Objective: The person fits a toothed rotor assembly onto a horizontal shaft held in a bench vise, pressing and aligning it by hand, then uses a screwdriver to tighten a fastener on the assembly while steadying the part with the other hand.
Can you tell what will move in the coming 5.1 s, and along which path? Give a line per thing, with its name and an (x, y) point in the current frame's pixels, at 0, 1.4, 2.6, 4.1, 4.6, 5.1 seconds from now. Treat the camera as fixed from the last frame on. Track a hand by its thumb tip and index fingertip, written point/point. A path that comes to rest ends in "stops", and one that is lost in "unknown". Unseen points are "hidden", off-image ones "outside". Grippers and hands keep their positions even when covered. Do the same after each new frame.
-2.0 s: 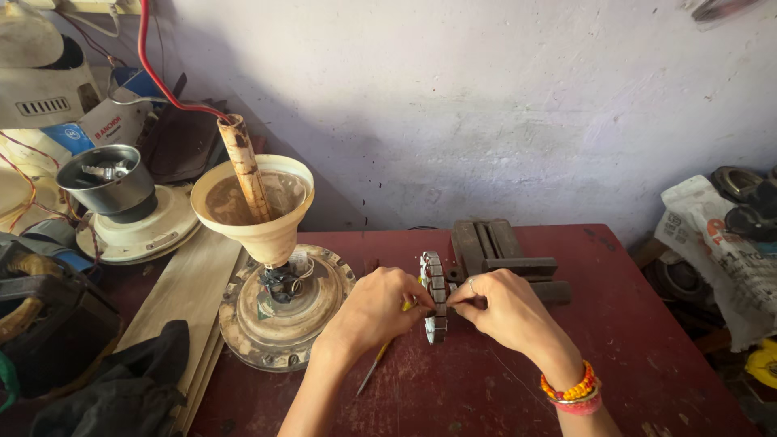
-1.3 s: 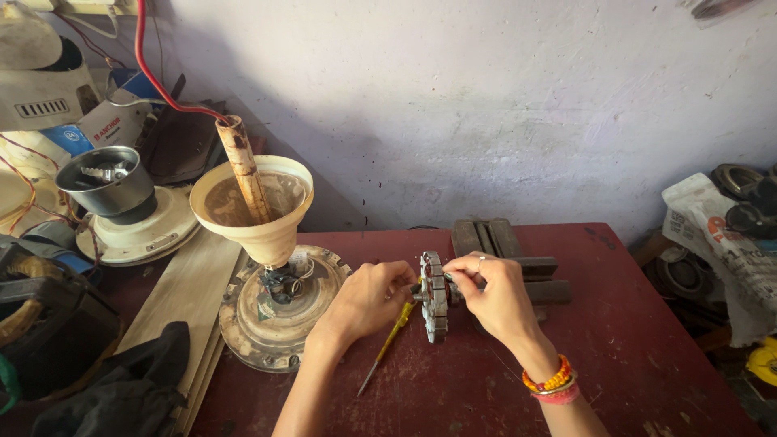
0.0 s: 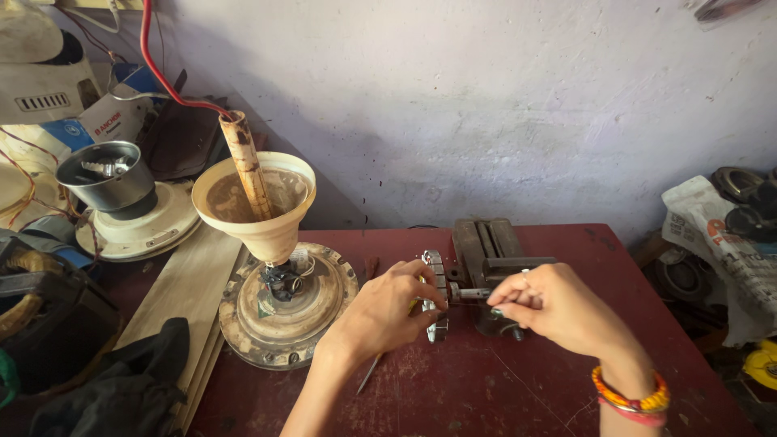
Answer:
thin copper wire: hidden (454, 287) (475, 279) hidden (444, 304) (445, 301)
left hand: (434, 313)/(440, 309) (431, 304)/(427, 302) (424, 301)/(415, 302) (434, 316)/(428, 315) (431, 306)/(437, 299) (420, 300)/(427, 295)
right hand: (499, 309)/(491, 300) (480, 296)/(468, 284) (520, 262)/(518, 254) (453, 304)/(437, 288) (453, 308)/(453, 299) (455, 306)/(453, 298)

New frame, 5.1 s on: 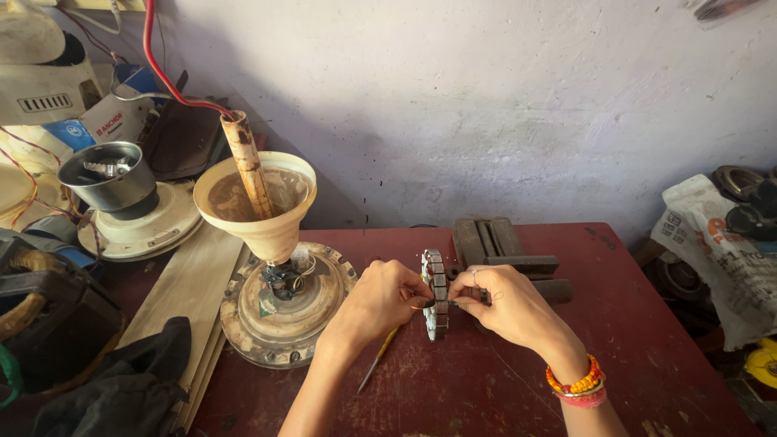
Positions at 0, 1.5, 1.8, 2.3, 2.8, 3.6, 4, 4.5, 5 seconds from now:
thin copper wire: (446, 300) (453, 302) (464, 314) (462, 297) (460, 280) (452, 309) hidden hidden hidden
left hand: (420, 299)/(428, 294) (419, 277)/(422, 265) (421, 276)/(419, 262) (418, 275)/(422, 256) (418, 278)/(422, 261) (412, 281)/(419, 263) (435, 318)/(450, 292) (440, 311)/(447, 304) (436, 311)/(442, 305)
right hand: (456, 305)/(454, 297) (501, 346)/(490, 230) (450, 374)/(423, 277) (485, 266)/(474, 246) (492, 278)/(473, 272) (478, 312)/(455, 310) (466, 310)/(447, 302) (476, 293)/(464, 285) (462, 303)/(452, 292)

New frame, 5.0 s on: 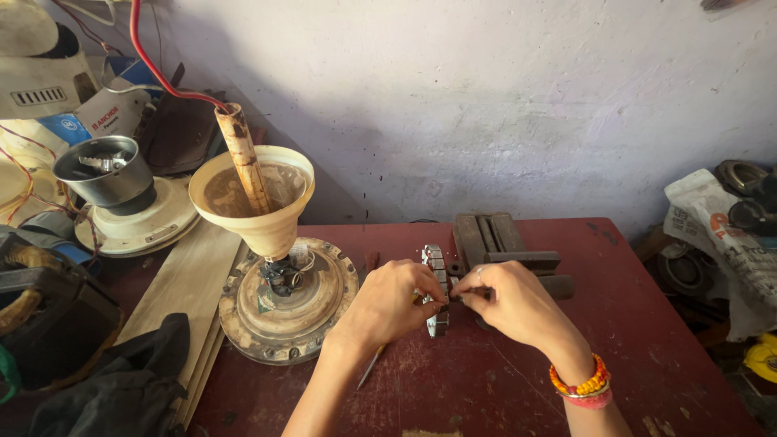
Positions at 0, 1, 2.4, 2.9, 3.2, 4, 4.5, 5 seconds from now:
thin copper wire: hidden (448, 270) hidden hidden (452, 300) (445, 298) (445, 285) (444, 273)
left hand: (436, 307)/(442, 301) (408, 287)/(422, 282) (438, 315)/(448, 288) (440, 311)/(446, 301) (429, 306)/(435, 298) (429, 302)/(437, 293) (421, 295)/(422, 287) (411, 292)/(411, 285)
right hand: (463, 299)/(452, 288) (463, 275)/(454, 263) (452, 300)/(452, 294) (470, 294)/(463, 284) (469, 303)/(461, 294) (461, 300)/(450, 292) (460, 303)/(450, 293) (453, 274)/(447, 264)

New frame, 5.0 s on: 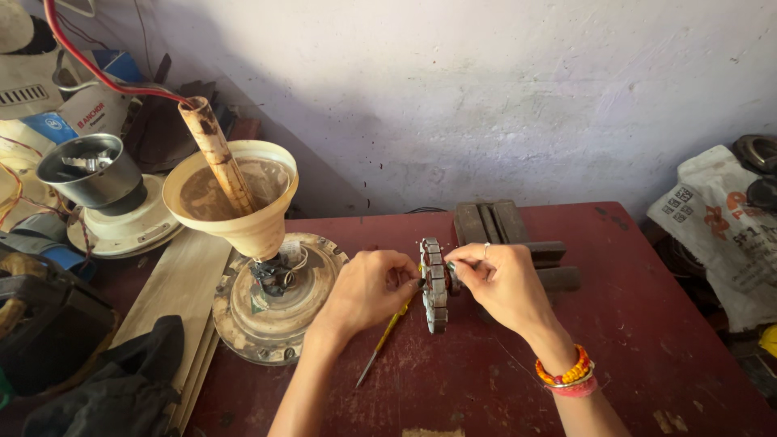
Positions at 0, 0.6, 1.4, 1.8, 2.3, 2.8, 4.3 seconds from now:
left hand: (412, 285)/(412, 277) (417, 276)/(422, 268) (418, 273)/(428, 256) (429, 320)/(452, 285) (432, 296)/(442, 287) (437, 307)/(446, 299) (420, 288)/(427, 281)
right hand: (455, 265)/(448, 255) (469, 266)/(459, 257) (480, 285)/(463, 279) (466, 304)/(459, 299) (467, 286)/(459, 278) stops

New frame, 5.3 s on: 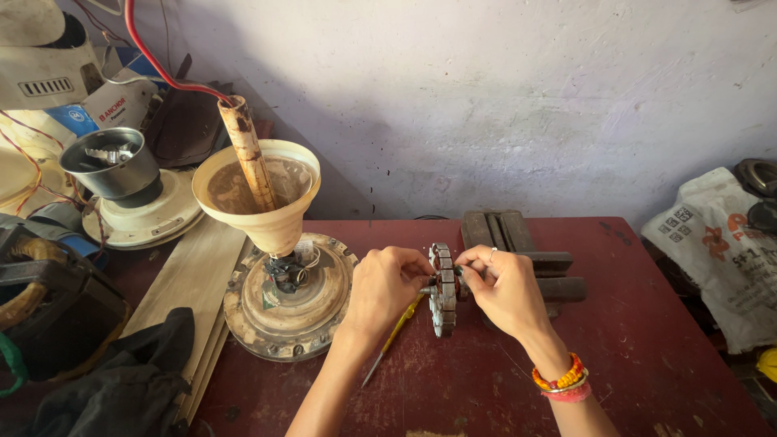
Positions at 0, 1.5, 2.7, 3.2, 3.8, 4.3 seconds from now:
left hand: (426, 278)/(430, 269) (453, 306)/(456, 299) (413, 288)/(425, 280) (428, 279)/(429, 275) (438, 314)/(460, 290) (458, 334)/(465, 305)
right hand: (465, 271)/(460, 263) (479, 304)/(477, 291) (472, 277)/(466, 269) (472, 282)/(466, 275) (470, 301)/(466, 294) (491, 305)/(474, 296)

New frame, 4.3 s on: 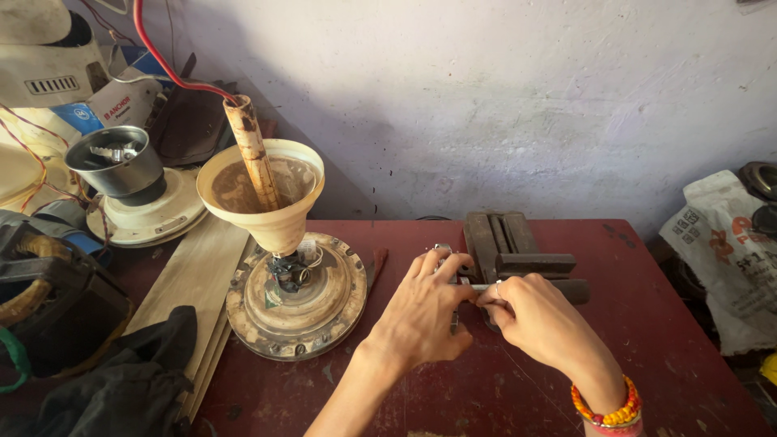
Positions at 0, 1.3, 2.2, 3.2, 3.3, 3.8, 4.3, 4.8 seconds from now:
thin copper wire: hidden (484, 302) hidden (464, 279) (470, 272) (462, 264) hidden hidden
left hand: (460, 334)/(467, 305) (423, 301)/(425, 295) (450, 322)/(460, 317) (417, 277)/(428, 273) (417, 277)/(425, 272) (428, 287)/(430, 273) (424, 279)/(429, 267) (446, 325)/(464, 298)
right hand: (493, 306)/(477, 297) (519, 306)/(514, 299) (472, 298)/(462, 282) (484, 289)/(474, 277) (487, 276)/(479, 266) (473, 264)/(472, 256) (480, 291)/(471, 285) (472, 311)/(466, 300)

